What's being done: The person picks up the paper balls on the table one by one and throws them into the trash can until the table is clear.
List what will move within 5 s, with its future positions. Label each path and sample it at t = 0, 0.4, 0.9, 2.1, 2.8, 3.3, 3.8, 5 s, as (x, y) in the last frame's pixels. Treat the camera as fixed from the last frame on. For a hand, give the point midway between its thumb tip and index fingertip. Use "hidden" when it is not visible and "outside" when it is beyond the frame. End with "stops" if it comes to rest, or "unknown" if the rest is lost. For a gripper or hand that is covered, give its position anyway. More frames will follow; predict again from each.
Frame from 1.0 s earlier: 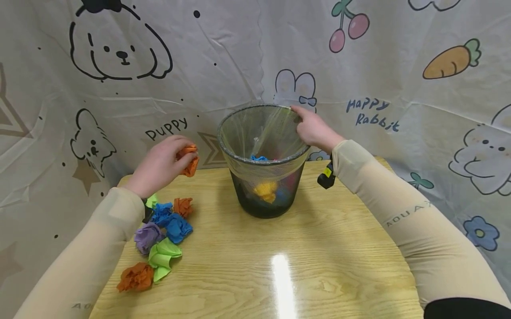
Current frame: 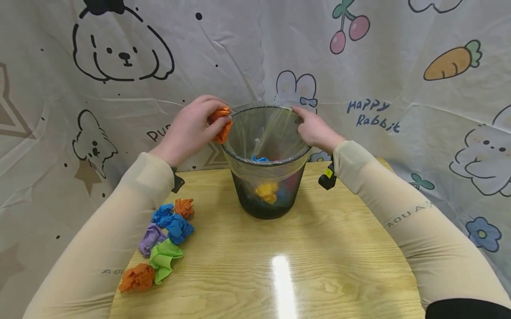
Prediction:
orange crumpled paper ball: (222, 125) (242, 127) (254, 139) hidden hidden hidden hidden hidden
left hand: (226, 119) (246, 121) (258, 132) (241, 123) (196, 136) (173, 153) (156, 172) (155, 188)

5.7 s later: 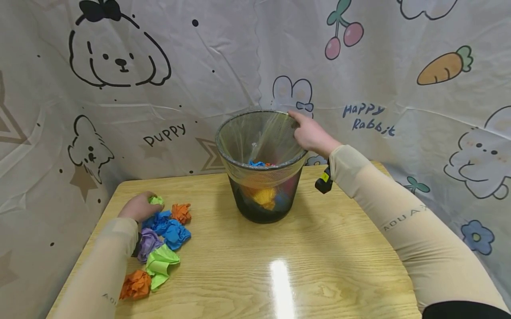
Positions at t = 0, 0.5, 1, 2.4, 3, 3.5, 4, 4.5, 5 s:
green crumpled paper ball: (156, 201) (153, 198) (153, 180) (197, 126) (228, 122) (250, 135) (256, 138) (286, 185) (286, 185)
left hand: (157, 201) (153, 196) (155, 178) (199, 124) (228, 122) (248, 135) (254, 136) (256, 131) (245, 125)

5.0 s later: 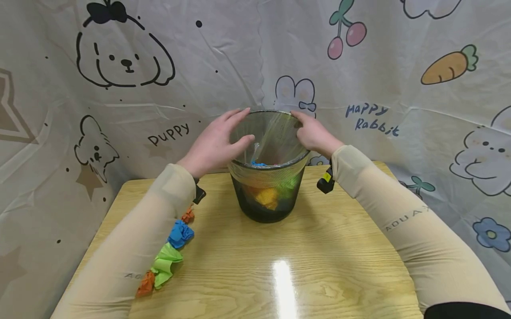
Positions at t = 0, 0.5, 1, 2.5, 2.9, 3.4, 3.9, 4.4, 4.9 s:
small orange crumpled paper ball: (188, 215) (188, 215) (188, 215) (188, 215) (194, 209) (194, 211) (191, 201) (190, 183) (191, 159)
left hand: (247, 124) (224, 122) (197, 142) (194, 204) (196, 209) (195, 214) (193, 203) (191, 185) (193, 160)

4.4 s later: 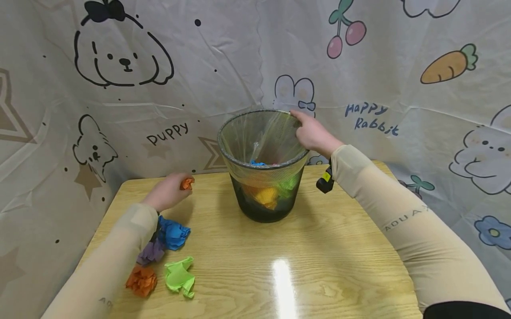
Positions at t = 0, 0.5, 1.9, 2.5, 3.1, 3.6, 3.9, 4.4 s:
small orange crumpled paper ball: (187, 183) (188, 159) (211, 119) (243, 126) (247, 127) hidden hidden hidden
left hand: (190, 184) (192, 160) (218, 121) (248, 127) (251, 124) (245, 119) unknown

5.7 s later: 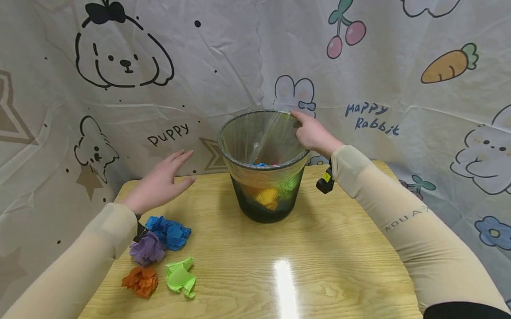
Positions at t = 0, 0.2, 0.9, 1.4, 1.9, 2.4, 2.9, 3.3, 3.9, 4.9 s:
large green crumpled paper ball: (180, 277) (180, 277) (180, 277) (180, 277) (185, 282) (188, 277) (193, 273) (196, 264) (194, 235) (190, 175)
left hand: (192, 164) (193, 178) (204, 244) (197, 270) (195, 274) (199, 273) (196, 270) (197, 259) (196, 236) (193, 176)

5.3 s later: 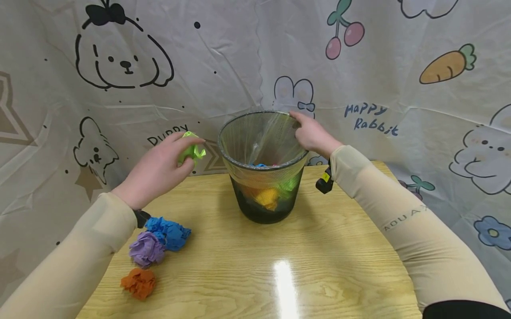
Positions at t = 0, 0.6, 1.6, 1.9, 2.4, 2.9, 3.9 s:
large green crumpled paper ball: (192, 148) (216, 131) (251, 134) (253, 139) (261, 158) stops
left hand: (195, 150) (216, 129) (248, 133) (251, 137) (255, 136) (246, 125) (192, 148)

